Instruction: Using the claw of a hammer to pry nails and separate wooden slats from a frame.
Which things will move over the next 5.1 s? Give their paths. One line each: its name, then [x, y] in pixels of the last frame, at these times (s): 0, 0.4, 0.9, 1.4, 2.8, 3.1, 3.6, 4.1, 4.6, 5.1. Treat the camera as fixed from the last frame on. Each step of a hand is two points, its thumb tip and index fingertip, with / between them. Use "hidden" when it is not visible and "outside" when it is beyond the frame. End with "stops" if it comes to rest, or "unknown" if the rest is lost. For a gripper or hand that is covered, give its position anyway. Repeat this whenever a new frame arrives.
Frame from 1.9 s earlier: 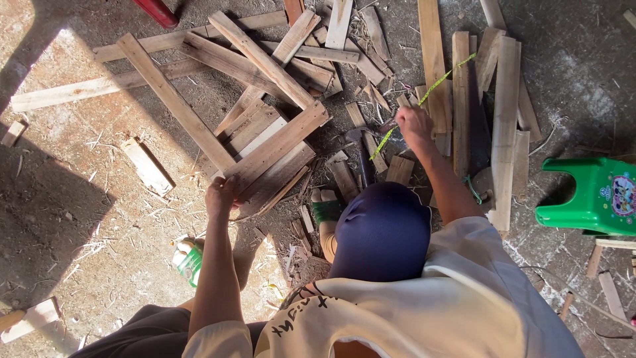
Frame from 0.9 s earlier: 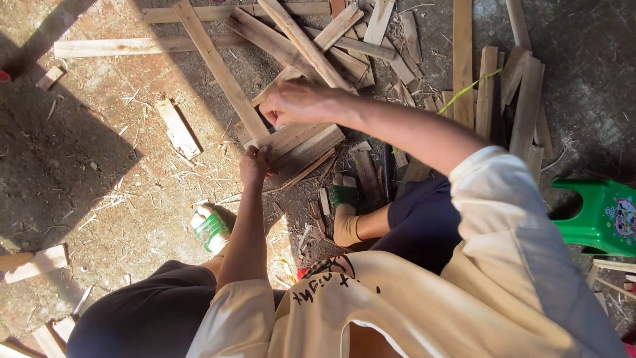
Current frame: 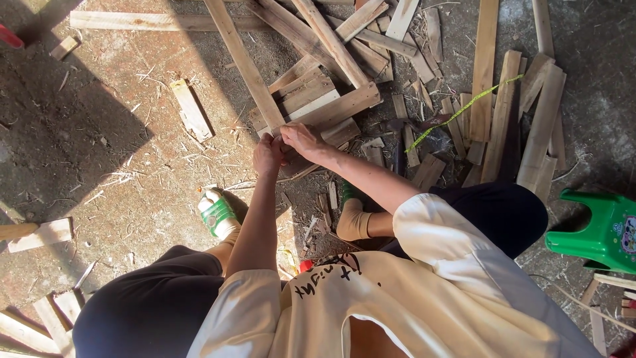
claw hammer with dark handle: [400, 147] [400, 147] [400, 147] [400, 147] [400, 147] [400, 147] [400, 147] [405, 147] [455, 27] [336, 93]
U-shaped wooden slat frame: [328, 114] [329, 116] [330, 115] [331, 115] [325, 117] [329, 114] [322, 120] [322, 120] [321, 119] [312, 125]
right hand: [284, 143]/[285, 143] [280, 145]/[282, 144] [283, 143]/[288, 142] [283, 143]/[285, 143] [278, 142]/[282, 143] [284, 131]/[279, 122] [398, 136]/[406, 143] [390, 156]/[393, 154] [443, 21]/[454, 13] [329, 105]/[334, 99]

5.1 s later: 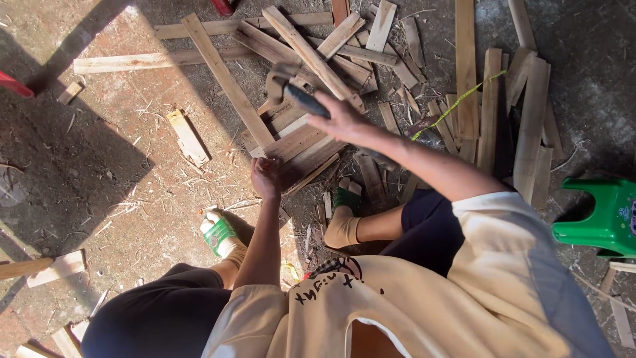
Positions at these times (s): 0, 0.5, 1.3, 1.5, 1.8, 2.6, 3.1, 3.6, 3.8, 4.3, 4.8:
claw hammer with dark handle: [316, 106] [298, 169] [293, 173] [295, 169] [293, 172] [291, 170] [292, 169] [291, 165] [291, 168] [294, 162] [301, 158]
U-shaped wooden slat frame: [303, 138] [313, 131] stops
left hand: [280, 162]/[273, 165] [278, 163]/[272, 166] [274, 164]/[273, 166] [274, 163]/[273, 164] [273, 165]/[272, 165] [273, 165]/[272, 166] [277, 166]/[273, 166] [276, 162]/[274, 165] [277, 165]/[273, 167] [273, 161]/[272, 163] [275, 162]/[258, 147]
right hand: [310, 118]/[315, 112] [294, 177]/[301, 165] [294, 181]/[300, 171] [295, 178]/[301, 168] [294, 180]/[301, 172] [293, 179]/[300, 173] [294, 178]/[301, 171] [290, 175]/[298, 167] [292, 175]/[300, 169] [294, 171]/[301, 163] [299, 166]/[308, 164]

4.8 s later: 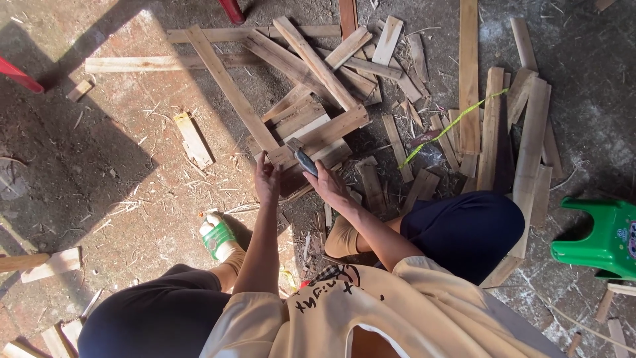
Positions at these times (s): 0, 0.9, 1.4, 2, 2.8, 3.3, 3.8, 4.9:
left hand: [281, 167]/[265, 152] [274, 153]/[265, 147] [277, 155]/[263, 141] stops

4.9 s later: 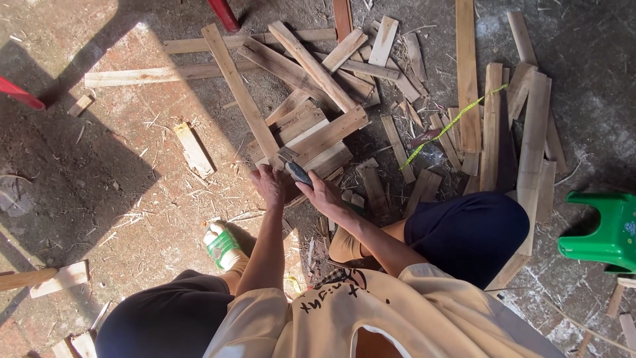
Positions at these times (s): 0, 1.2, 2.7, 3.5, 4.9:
claw hammer with dark handle: [299, 174] [303, 171] [301, 179] [309, 166] [305, 176]
left hand: [276, 166]/[271, 169] [277, 166]/[273, 171] [275, 166]/[273, 171] [277, 166]/[273, 171] [288, 174]/[273, 151]

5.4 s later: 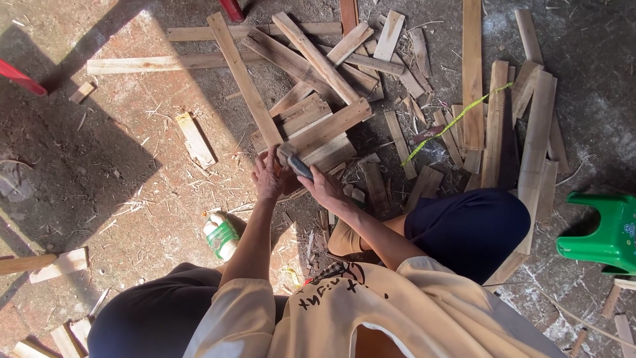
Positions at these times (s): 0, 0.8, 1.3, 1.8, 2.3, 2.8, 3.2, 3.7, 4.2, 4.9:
claw hammer with dark handle: [301, 168] [309, 154] [306, 153] [305, 155] [306, 159] [306, 164] [302, 168] [302, 167] [317, 156] [316, 158]
left hand: [290, 167]/[276, 143] [291, 167]/[276, 144] [291, 166]/[276, 142] [293, 167]/[277, 145] [293, 167]/[278, 144] [291, 168]/[276, 145] [291, 168]/[276, 145] [291, 168]/[276, 144] [289, 162]/[271, 161] [280, 161]/[281, 174]
right hand: [297, 176]/[307, 173] [304, 163]/[310, 158] [300, 163]/[308, 159] [300, 166]/[308, 163] [302, 170]/[310, 167] [302, 173]/[312, 172] [299, 178]/[309, 173] [300, 177]/[310, 174] [313, 164]/[323, 171] [312, 166]/[323, 170]

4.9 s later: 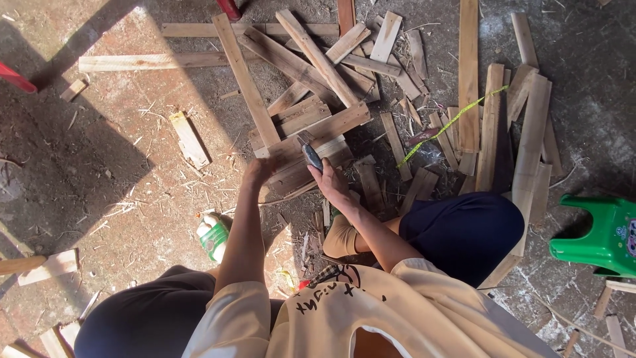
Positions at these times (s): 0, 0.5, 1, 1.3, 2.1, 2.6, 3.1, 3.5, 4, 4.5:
claw hammer with dark handle: [312, 157] [312, 159] [313, 159] [314, 159] [314, 155] [303, 129] [299, 135] [300, 133] [302, 159] [305, 170]
left hand: [275, 160]/[276, 173] [276, 132]/[256, 130] [276, 134]/[256, 130] [277, 132]/[255, 133] [275, 160]/[274, 166] [275, 163]/[275, 166] stops
right hand: [308, 166]/[319, 169] [307, 166]/[318, 171] [308, 167]/[319, 173] [308, 167]/[320, 170] [309, 163]/[319, 166] [300, 106]/[296, 122] [287, 109]/[288, 126] [294, 108]/[292, 125] [294, 160]/[301, 172] [298, 162]/[301, 172]

